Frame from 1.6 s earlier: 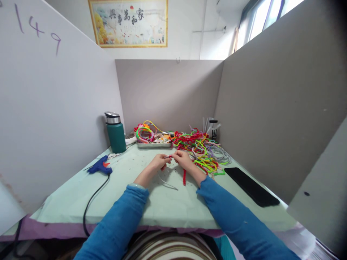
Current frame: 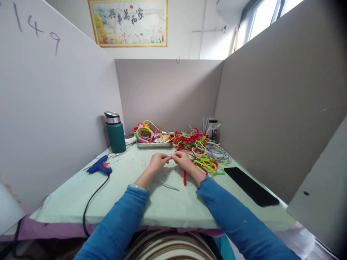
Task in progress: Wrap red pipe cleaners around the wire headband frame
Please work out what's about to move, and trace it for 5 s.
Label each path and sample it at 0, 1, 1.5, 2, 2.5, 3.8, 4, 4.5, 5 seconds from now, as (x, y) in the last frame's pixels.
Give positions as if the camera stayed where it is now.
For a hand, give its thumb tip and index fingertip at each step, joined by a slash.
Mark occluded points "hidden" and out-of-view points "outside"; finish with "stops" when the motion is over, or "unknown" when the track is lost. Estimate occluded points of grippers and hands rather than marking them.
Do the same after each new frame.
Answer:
neon yellow-green pipe cleaners: (207, 165) (207, 165) (207, 165) (207, 165) (207, 165) (207, 165) (207, 165) (205, 150) (209, 157)
left hand: (170, 158)/(171, 160) (170, 157)/(168, 161) (171, 158)/(168, 163) (168, 161)/(168, 162) (170, 158)/(167, 162) (165, 153)/(162, 156) (165, 154)/(162, 157) (166, 153)/(163, 155) (168, 155)/(165, 157)
right hand: (172, 156)/(175, 161) (171, 157)/(174, 162) (171, 158)/(173, 163) (171, 159)/(174, 163) (171, 158)/(173, 162) (175, 155)/(171, 158) (175, 156)/(171, 158) (194, 144)/(192, 146) (189, 156)/(188, 157)

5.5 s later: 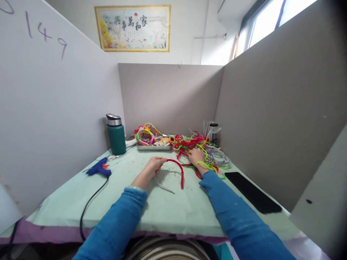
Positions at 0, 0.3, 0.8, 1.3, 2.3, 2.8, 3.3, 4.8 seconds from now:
wire headband partly wrapped in red: (170, 160) (171, 162) (172, 163) (171, 171) stops
long red pipe cleaner: hidden hidden (183, 134) (172, 155) (171, 157) (177, 153) (173, 155) (179, 147)
left hand: (169, 159)/(166, 162) (171, 160)/(167, 163) (171, 162)/(168, 165) (170, 159)/(171, 162) (171, 159)/(172, 163) (172, 159)/(173, 163) (170, 157)/(173, 162) (174, 163)/(173, 166)
right hand: (189, 154)/(188, 155) (187, 155)/(187, 158) (188, 130)/(189, 132) (170, 159)/(172, 159) (172, 153)/(172, 156) (182, 146)/(181, 150) (173, 153)/(176, 158) (176, 152)/(179, 157)

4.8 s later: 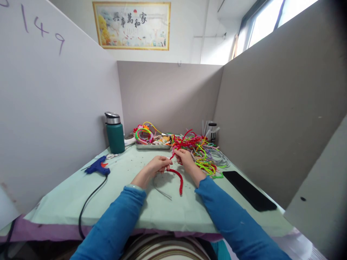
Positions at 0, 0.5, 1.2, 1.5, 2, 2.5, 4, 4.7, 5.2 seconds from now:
long red pipe cleaner: (178, 147) (178, 147) (176, 150) (178, 155) (170, 158) (171, 157) (171, 157) (170, 159) (168, 160)
right hand: (174, 151)/(178, 156) (176, 151)/(179, 156) (175, 150)/(177, 153) (179, 149)/(181, 151) (169, 155)/(171, 157) (170, 155)/(173, 157) (170, 154)/(174, 159) stops

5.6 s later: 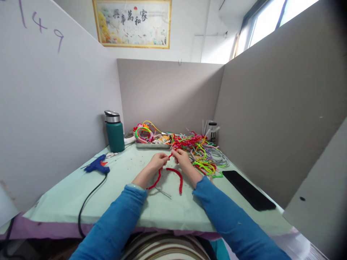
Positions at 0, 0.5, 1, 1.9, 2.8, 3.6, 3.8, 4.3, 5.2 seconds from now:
long red pipe cleaner: (165, 162) (163, 166) (164, 170) (157, 170) stops
right hand: (172, 152)/(175, 156) (174, 151)/(177, 157) (171, 151)/(174, 157) (170, 155)/(170, 158) (170, 157)/(168, 157) (170, 159)/(169, 159) (171, 159)/(170, 160) (172, 159)/(175, 159) (170, 158)/(172, 161)

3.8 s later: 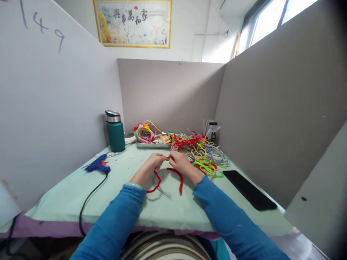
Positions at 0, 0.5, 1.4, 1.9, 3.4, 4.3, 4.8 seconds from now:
long red pipe cleaner: (156, 170) (158, 171) (156, 171) (158, 168) (169, 157) (172, 158) (170, 155)
left hand: (168, 158)/(166, 160) (169, 158)/(171, 159) (168, 158)/(167, 160) (170, 157)/(169, 161) (171, 157)/(172, 161) (172, 161)/(173, 165) (170, 158)/(171, 162)
right hand: (171, 159)/(171, 160) (173, 158)/(175, 159) (171, 158)/(173, 161) (171, 151)/(171, 156) (174, 150)/(179, 154) (172, 151)/(176, 156) (169, 154)/(173, 159)

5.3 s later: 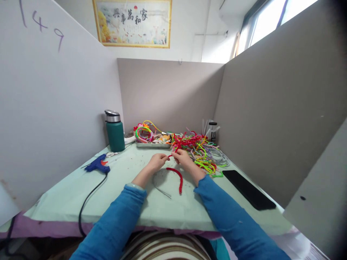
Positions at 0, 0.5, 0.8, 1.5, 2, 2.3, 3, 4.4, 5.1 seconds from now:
long red pipe cleaner: (173, 154) (172, 150) (174, 152) (175, 149) (175, 148) (180, 146) (185, 144) (180, 141) (182, 135)

